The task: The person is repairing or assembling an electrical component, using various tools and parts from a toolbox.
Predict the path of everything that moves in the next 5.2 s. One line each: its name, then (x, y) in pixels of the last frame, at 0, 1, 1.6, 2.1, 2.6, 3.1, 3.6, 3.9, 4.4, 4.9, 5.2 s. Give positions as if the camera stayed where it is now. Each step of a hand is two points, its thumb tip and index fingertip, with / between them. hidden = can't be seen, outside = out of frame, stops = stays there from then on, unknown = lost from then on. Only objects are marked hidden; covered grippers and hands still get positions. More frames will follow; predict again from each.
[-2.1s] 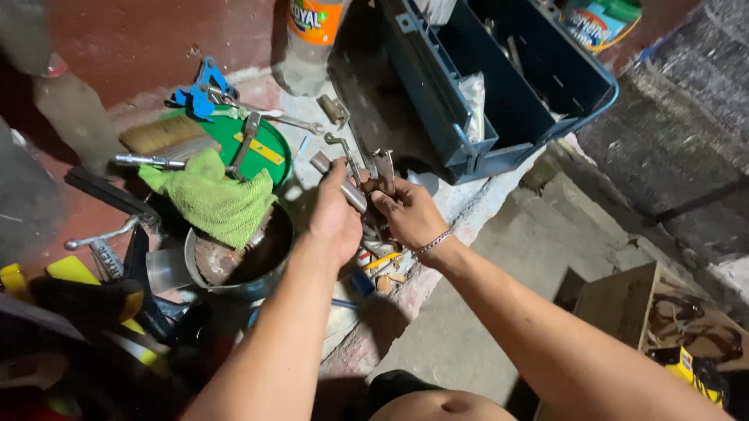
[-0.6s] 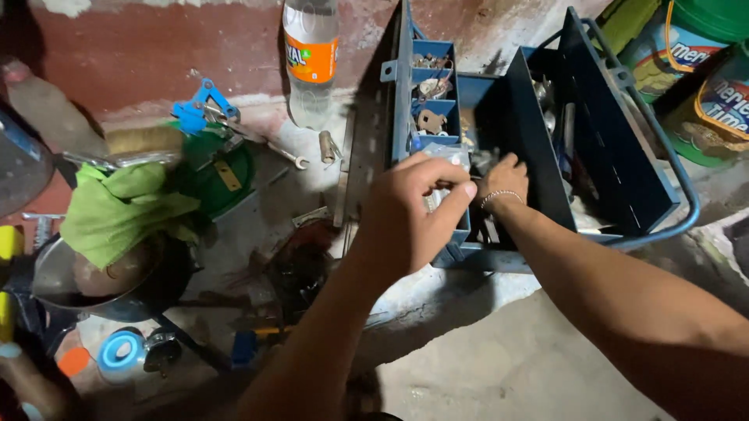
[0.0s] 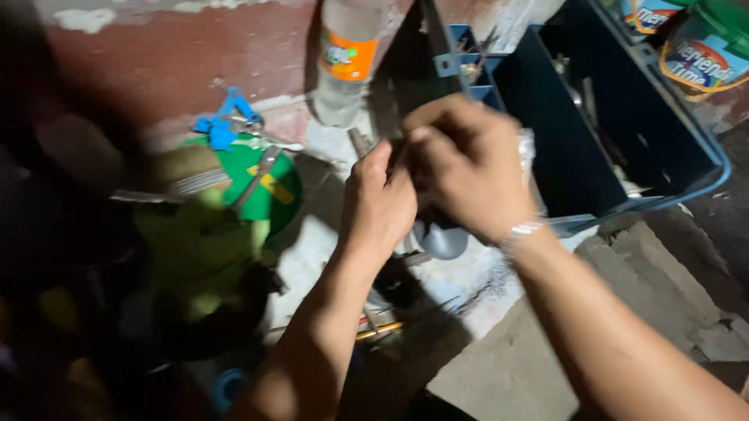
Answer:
Y-shaped socket wrench: (249, 191) (313, 183) (306, 174) (308, 113) (339, 195) (549, 283) (574, 135) (560, 148) (569, 157) (543, 143) (546, 133)
silver combination wrench: (307, 152) (361, 174) (373, 143) (381, 131) (413, 130) (636, 121) (586, 126) (546, 126) hidden hidden hidden
dull tubular socket: (359, 143) (359, 143) (361, 147) (362, 151) (413, 200) (606, 198) hidden hidden hidden hidden hidden
light green cloth: (193, 251) (193, 251) (193, 251) (266, 207) (291, 252) stops
left hand: (411, 148)/(411, 151) (317, 196)/(308, 193) (318, 168)/(310, 185) (324, 118)/(314, 144) (304, 103)/(338, 133) (503, 132)/(544, 130) (631, 112)/(563, 87) (610, 90)/(555, 74) (571, 125)/(555, 112) (562, 131)/(553, 128) (560, 132)/(550, 132)
right hand: (422, 132)/(420, 127) (373, 190)/(380, 175) (385, 161)/(410, 150) (369, 163)/(368, 176) (374, 199)/(363, 209) (560, 177)/(549, 181) (555, 133)/(547, 139) (532, 154)/(545, 148) (526, 176)/(527, 170) (527, 127)/(516, 124) (520, 119)/(509, 129)

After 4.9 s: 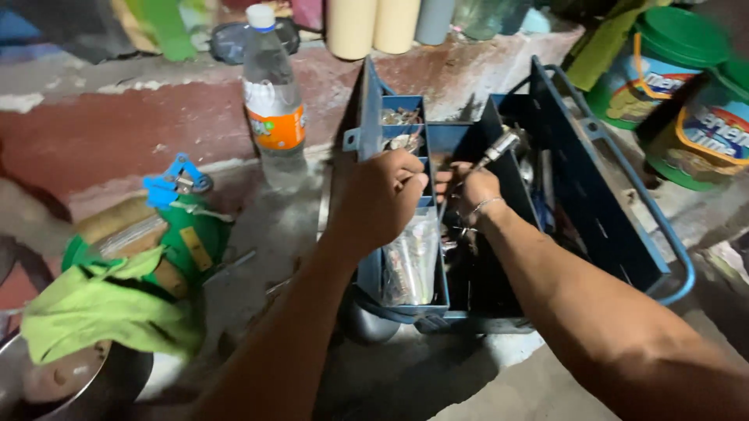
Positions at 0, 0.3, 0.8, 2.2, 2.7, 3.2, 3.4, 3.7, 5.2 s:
Y-shaped socket wrench: (466, 181) (478, 170) (478, 166) (473, 210) hidden hidden hidden hidden hidden
coiled grey cable: (264, 313) (264, 313) (264, 313) (264, 313) (264, 313) (264, 313) (314, 344) (317, 339) (302, 299)
left hand: (421, 178)/(419, 173) (419, 178)/(413, 179) (427, 191)/(415, 194) (394, 176)/(393, 174) (302, 282)/(306, 280) (327, 355)/(319, 338) (311, 374)/(312, 354) (311, 380)/(316, 345) (293, 304)/(282, 306)
right hand: (461, 164)/(450, 162) (461, 156)/(452, 167) (463, 158)/(457, 161) (469, 227)/(482, 218) (481, 192)/(483, 183) (339, 311)/(334, 298) (330, 349)/(327, 319) (339, 357)/(351, 319) (354, 307)/(361, 278)

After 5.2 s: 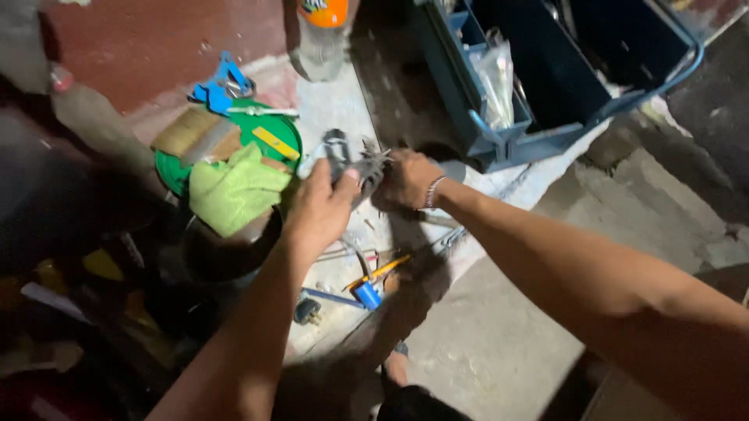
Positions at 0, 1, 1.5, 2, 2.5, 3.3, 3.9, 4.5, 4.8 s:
coiled grey cable: (355, 173) (307, 159) (297, 174) stops
red spark plug cap: hidden (378, 212) (410, 185) (430, 183) (444, 189) (472, 170) (476, 174) (487, 197) (492, 205)
black hex key holder: (337, 150) (298, 126) (354, 165) (381, 178) (387, 185) (399, 184) (404, 188) (411, 198) (415, 202)
left hand: (355, 173)/(338, 181) (318, 121)/(309, 146) (370, 176)/(367, 180) (405, 193)/(403, 178) (409, 203)/(418, 191) (418, 179)/(421, 183) (418, 180)/(428, 177) (426, 198)/(438, 197) (427, 204)/(439, 207)
right hand: (386, 189)/(389, 162) (391, 223)/(387, 194) (413, 197)/(402, 203) (425, 203)/(422, 200) (427, 211)/(429, 203) (440, 200)/(438, 186) (439, 219)/(440, 198) (433, 237)/(444, 222) (435, 239)/(442, 227)

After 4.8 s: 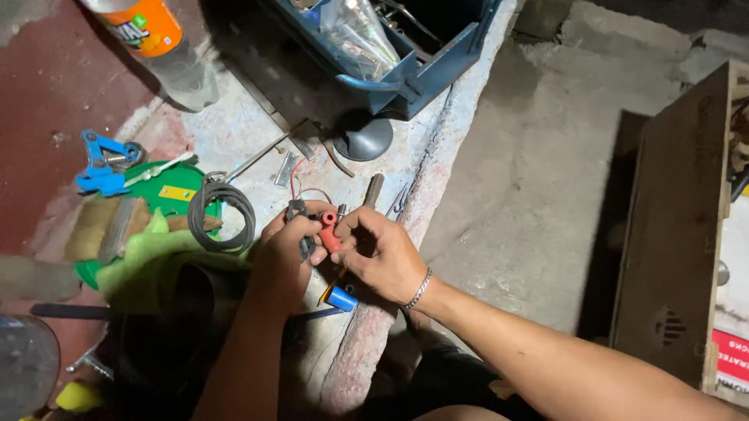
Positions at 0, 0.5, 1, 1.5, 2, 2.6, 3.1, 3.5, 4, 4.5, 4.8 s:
red spark plug cap: (329, 232) (333, 221) (330, 206) (284, 340) (419, 261) (455, 205) (411, 274) (333, 289) (226, 140) (153, 105) (153, 105)
black hex key holder: (300, 226) (288, 215) (281, 202) (276, 252) (304, 279) (347, 260) (345, 252) (318, 256) (252, 243) (252, 229) (242, 226)
left hand: (313, 223)/(331, 218) (316, 216)/(331, 208) (313, 211)/(324, 188) (320, 258)/(294, 240) (335, 273)/(333, 289) (373, 242)/(369, 261) (369, 235)/(369, 250) (341, 249)/(324, 254) (255, 226)/(266, 233) (269, 223)/(270, 226) (252, 224)/(257, 225)
right hand: (339, 255)/(340, 239) (329, 249)/(330, 216) (351, 201)/(331, 174) (337, 252)/(325, 245) (392, 218)/(394, 204) (406, 198)/(408, 195) (375, 226)/(369, 243) (340, 207)/(361, 263) (242, 139)/(267, 144) (293, 156)/(300, 132) (306, 185)/(297, 166)

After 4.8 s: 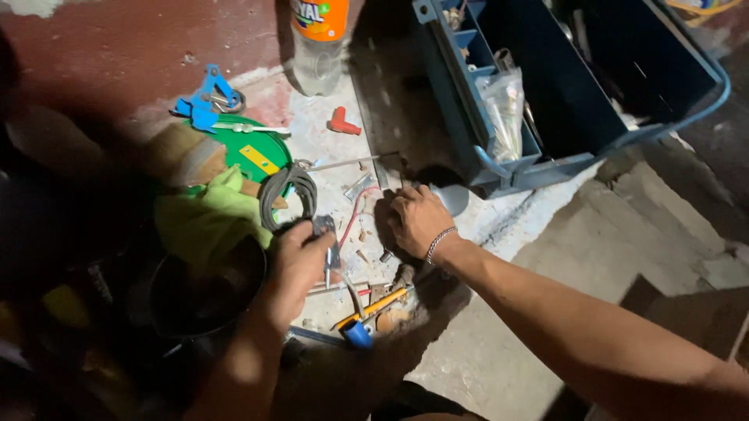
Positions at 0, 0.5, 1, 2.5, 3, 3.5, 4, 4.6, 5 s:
black hex key holder: (325, 234) (345, 247) (348, 246) (376, 249) (387, 270) (398, 279) (400, 276) (408, 266) (423, 253)
silver hex key: hidden hidden hidden (402, 275) (398, 279) (402, 271) (408, 265) (415, 273) (429, 260)
left hand: (335, 237)/(338, 240) (360, 255)/(357, 252) (357, 250)/(355, 250) (364, 233)/(381, 215) (374, 251)/(404, 225) (388, 244)/(412, 257) (392, 250)/(419, 262) (409, 255)/(427, 270) (410, 231)/(422, 266)
right hand: (390, 223)/(391, 202) (388, 197)/(389, 180) (412, 222)/(413, 209) (410, 292)/(412, 313) (416, 303)/(439, 311) (411, 267)/(415, 251) (424, 253)/(435, 252) (440, 256)/(456, 259) (454, 252)/(470, 253)

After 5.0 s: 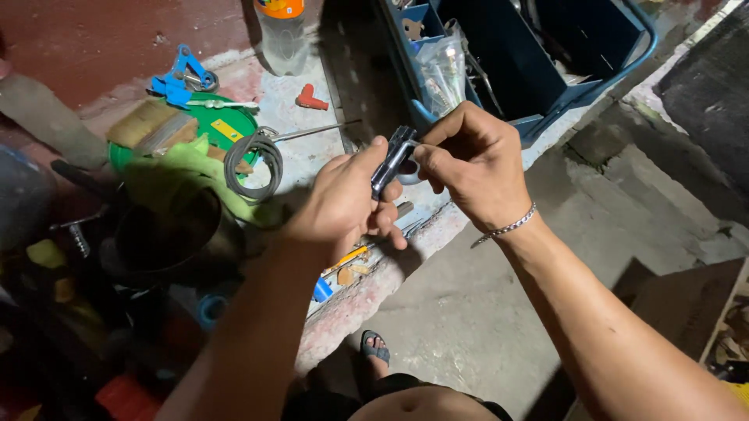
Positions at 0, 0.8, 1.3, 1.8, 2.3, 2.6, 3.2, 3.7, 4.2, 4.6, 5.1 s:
black hex key holder: (393, 161) (424, 147) (435, 139) (409, 189) (374, 227) (357, 227) (356, 225) (361, 201) (313, 185) (232, 182) hidden
silver hex key: (398, 160) (429, 144) (444, 127) (414, 189) hidden hidden hidden hidden hidden hidden hidden
left hand: (380, 141)/(394, 175) (410, 128)/(426, 169) (417, 115)/(448, 142) (404, 166)/(423, 187) (380, 230)/(371, 222) (367, 232)/(370, 233) (362, 217)/(377, 221) (373, 200)/(368, 212) (339, 178)/(317, 183) (254, 176)/(235, 168) (323, 260)/(325, 250)
right hand: (418, 151)/(431, 150) (452, 127)/(452, 122) (462, 110)/(466, 107) (429, 168)/(429, 164) (400, 211)/(395, 212) (405, 193)/(410, 172) (392, 201)/(393, 192) (381, 207)/(380, 212) (353, 203)/(340, 214) (402, 192)/(402, 183) (348, 221)/(359, 208)

